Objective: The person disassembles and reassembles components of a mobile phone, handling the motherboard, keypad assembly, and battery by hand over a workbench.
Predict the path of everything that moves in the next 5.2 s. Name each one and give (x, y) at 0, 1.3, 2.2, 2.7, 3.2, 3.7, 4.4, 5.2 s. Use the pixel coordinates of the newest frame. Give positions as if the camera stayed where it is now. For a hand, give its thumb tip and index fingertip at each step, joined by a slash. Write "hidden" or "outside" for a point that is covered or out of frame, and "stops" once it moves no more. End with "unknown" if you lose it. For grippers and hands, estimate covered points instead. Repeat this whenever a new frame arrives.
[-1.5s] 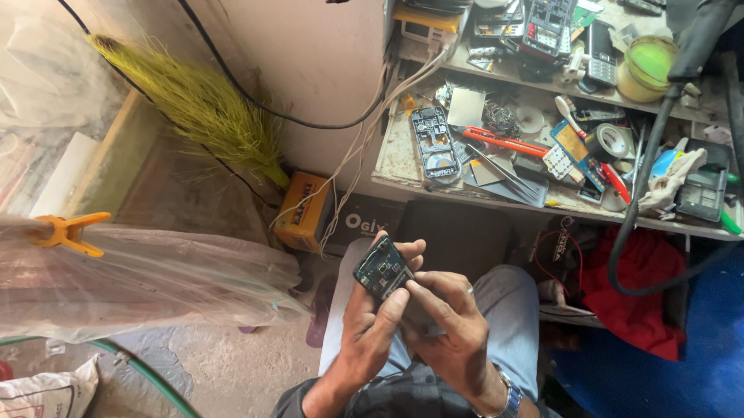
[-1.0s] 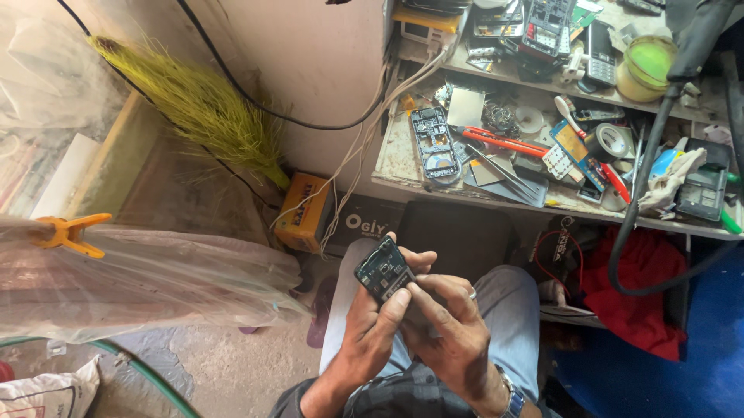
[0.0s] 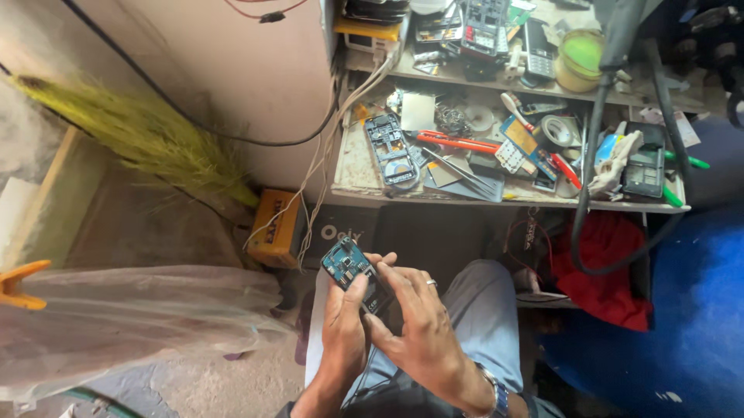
keypad phone with teal circuit board: (352, 272) (332, 252) (346, 274) (346, 274) (350, 273) (357, 261) (364, 264) (367, 266)
black and silver phone battery: (373, 297) (365, 172) stops
metal tweezers: (458, 171) (454, 156) (364, 268) (366, 258) (370, 259) (373, 251) (393, 248) (391, 252)
left hand: (360, 281)/(370, 258) (318, 236)/(332, 218) (338, 255)/(354, 235) (339, 257)/(355, 237) (341, 254)/(357, 235) (350, 245)/(364, 227) (359, 248)/(371, 228) (360, 249)/(375, 230)
right hand: (370, 320)/(381, 266) (455, 168)/(461, 160) (388, 267)/(376, 260) (392, 262)/(381, 255) (393, 264)/(382, 261) (401, 252)/(390, 248) (411, 255)/(401, 247) (413, 256)/(404, 247)

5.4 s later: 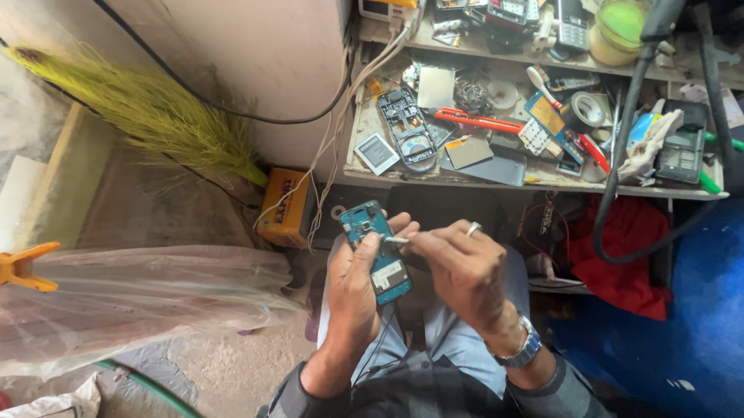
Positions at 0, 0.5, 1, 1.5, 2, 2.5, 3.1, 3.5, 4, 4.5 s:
keypad phone with teal circuit board: (377, 252) (368, 252) (347, 263) (334, 265) (332, 264) (347, 253) (354, 255) (351, 254) (352, 254) (358, 261)
black and silver phone battery: (377, 153) (377, 153) (377, 153) (370, 153) (393, 196) (416, 241) (403, 258) (392, 264) (375, 276) (375, 281)
metal tweezers: (402, 240) (425, 218) (463, 132) (487, 148) stops
left hand: (371, 236)/(384, 216) (360, 234)/(372, 214) (335, 245)/(351, 222) (322, 248)/(338, 225) (318, 246)/(334, 224) (315, 240)/(344, 211) (333, 250)/(352, 213) (332, 248)/(351, 216) (342, 261)/(353, 221) (368, 282)/(341, 215)
right hand: (425, 243)/(415, 236) (443, 224)/(437, 217) (466, 146)/(470, 136) (360, 177)/(372, 157) (376, 155)/(380, 144) (437, 236)/(417, 232) (420, 265)/(413, 241) (396, 295)/(403, 247) (368, 313)/(390, 261) (367, 318)/(391, 262)

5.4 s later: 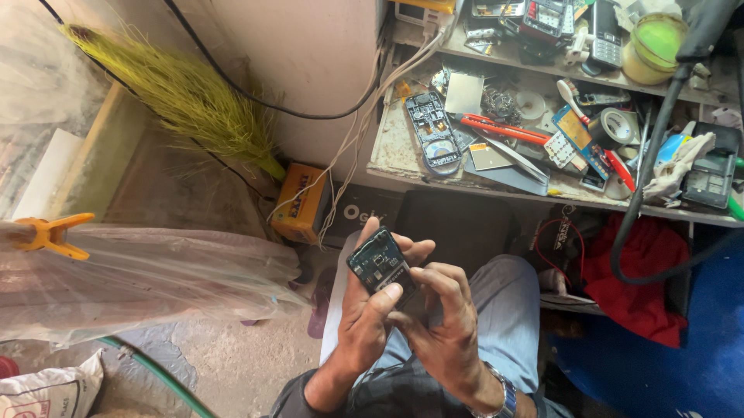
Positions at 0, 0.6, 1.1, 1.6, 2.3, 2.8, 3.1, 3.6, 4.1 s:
keypad phone with teal circuit board: (382, 268) (381, 266) (381, 264) (406, 296) (412, 255) stops
left hand: (390, 290)/(373, 221) (385, 281)/(388, 236) (386, 275)/(381, 227) (397, 294)/(419, 286) (408, 256)/(409, 253) (410, 255)/(404, 262) (411, 255)/(408, 258) stops
right hand: (387, 312)/(416, 270) (385, 318)/(417, 267) (418, 289)/(401, 284) (436, 300)/(406, 303) (429, 275)/(423, 267) stops

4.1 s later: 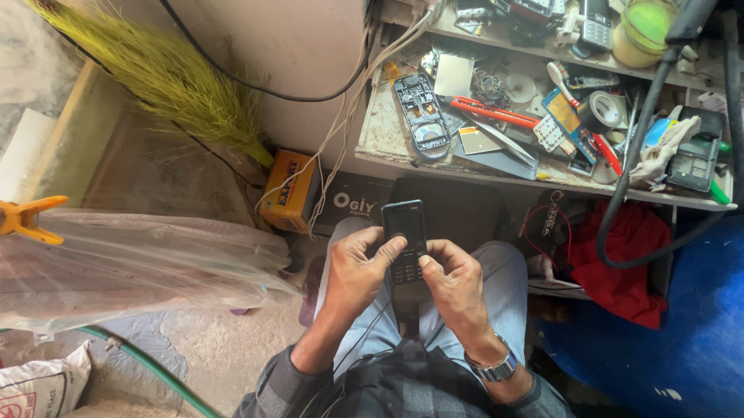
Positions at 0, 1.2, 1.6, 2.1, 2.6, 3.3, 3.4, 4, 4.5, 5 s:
keypad phone with teal circuit board: (406, 242) (403, 243) (403, 215) (377, 214) (384, 215) (537, 215) (544, 220) (536, 219) (480, 258) (425, 256)
black and silver phone battery: hidden hidden hidden (401, 231) (478, 140) (482, 150) stops
dark phone back housing frame: (422, 115) (422, 115) (422, 115) (422, 115) (422, 115) (435, 114) (433, 115) (422, 167) (417, 264) (418, 259)
left hand: (402, 240)/(402, 241) (400, 242)/(402, 240) (406, 225)/(407, 204) (356, 197)/(390, 178) (368, 188)/(388, 180) (421, 102)/(390, 98) (426, 107)/(394, 96) (407, 157)/(416, 124) (409, 260)/(411, 216) (390, 244)/(405, 212)
right hand: (421, 258)/(414, 252) (421, 258)/(414, 247) (419, 234)/(429, 226) (387, 249)/(405, 215) (465, 148)/(483, 134) (556, 225)/(532, 210) (565, 228)/(540, 212) (569, 225)/(532, 207) (504, 268)/(477, 245) (424, 288)/(428, 254)

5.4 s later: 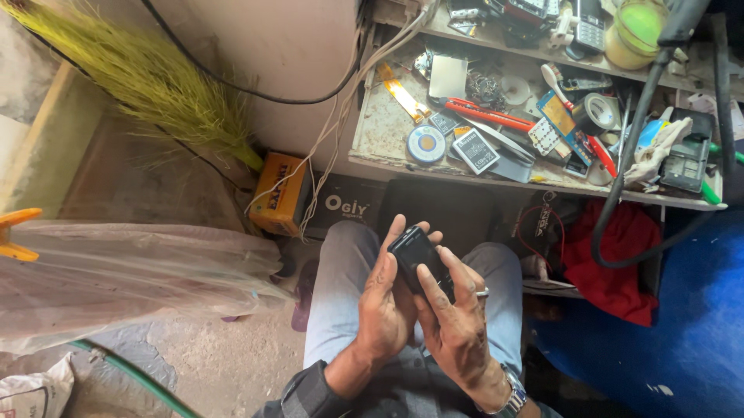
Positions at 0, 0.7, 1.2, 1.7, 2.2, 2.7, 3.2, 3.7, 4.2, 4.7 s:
keypad phone with teal circuit board: (422, 265) (425, 267) (422, 269) (419, 271) (415, 269) (429, 302) (428, 321) (427, 327) (420, 317) (418, 301)
dark phone back housing frame: (417, 268) (421, 271) (417, 269) (414, 271) (412, 267) (429, 300) (428, 319) (427, 324) (420, 315) (418, 301)
left hand: (384, 254)/(403, 218) (387, 261)/(408, 222) (392, 271)/(413, 224) (396, 276)/(410, 228) (407, 276)/(408, 231) (426, 285)/(434, 264) (431, 290)/(431, 280) (430, 300)/(427, 292) (430, 306)/(427, 292) (416, 283)/(416, 272)
right hand: (420, 296)/(422, 265) (420, 298)/(424, 269) (425, 305)/(424, 273) (425, 310)/(424, 276) (420, 310)/(415, 276) (444, 283)/(439, 271) (443, 291)/(436, 285) (437, 302)/(432, 292) (438, 310)/(437, 289) (429, 306)/(434, 296)

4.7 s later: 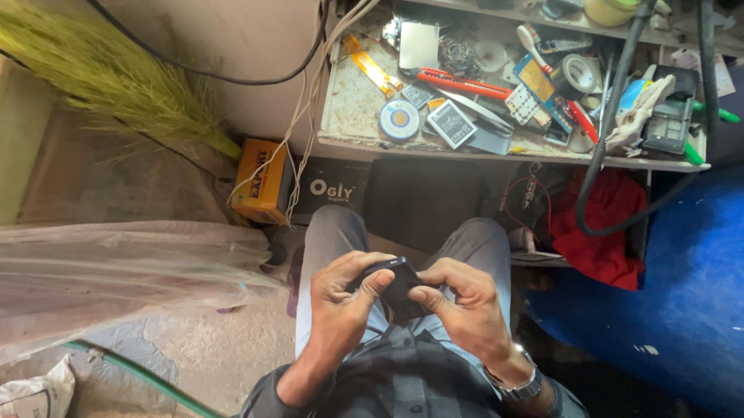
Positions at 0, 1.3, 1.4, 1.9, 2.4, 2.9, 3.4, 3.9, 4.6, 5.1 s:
keypad phone with teal circuit board: (396, 290) (413, 261) (412, 267) (410, 270) (413, 255) (406, 260) (405, 255) (373, 238) (356, 220) (362, 219)
black and silver phone battery: (451, 124) (451, 124) (451, 124) (451, 124) (451, 124) (451, 124) (451, 124) (451, 124) (458, 133) (428, 129)
dark phone back housing frame: (396, 290) (413, 270) (412, 271) (410, 273) (413, 261) (406, 256) (405, 255) (373, 238) (356, 220) (362, 219)
left hand: (393, 273)/(392, 261) (393, 281)/(397, 257) (393, 280)/(398, 258) (404, 281)/(405, 263) (390, 271)/(389, 248) (388, 280)/(392, 256) (391, 272)/(392, 247) (359, 232)/(365, 197) (307, 186)/(373, 171) (347, 194)/(379, 175)
right hand: (409, 295)/(414, 283) (452, 278)/(439, 243) (431, 286)/(428, 259) (418, 279)/(417, 259) (446, 267)/(443, 241) (448, 267)/(438, 236) (442, 266)/(437, 246) (399, 298)/(405, 261) (455, 149)/(468, 131) (428, 135)/(431, 115)

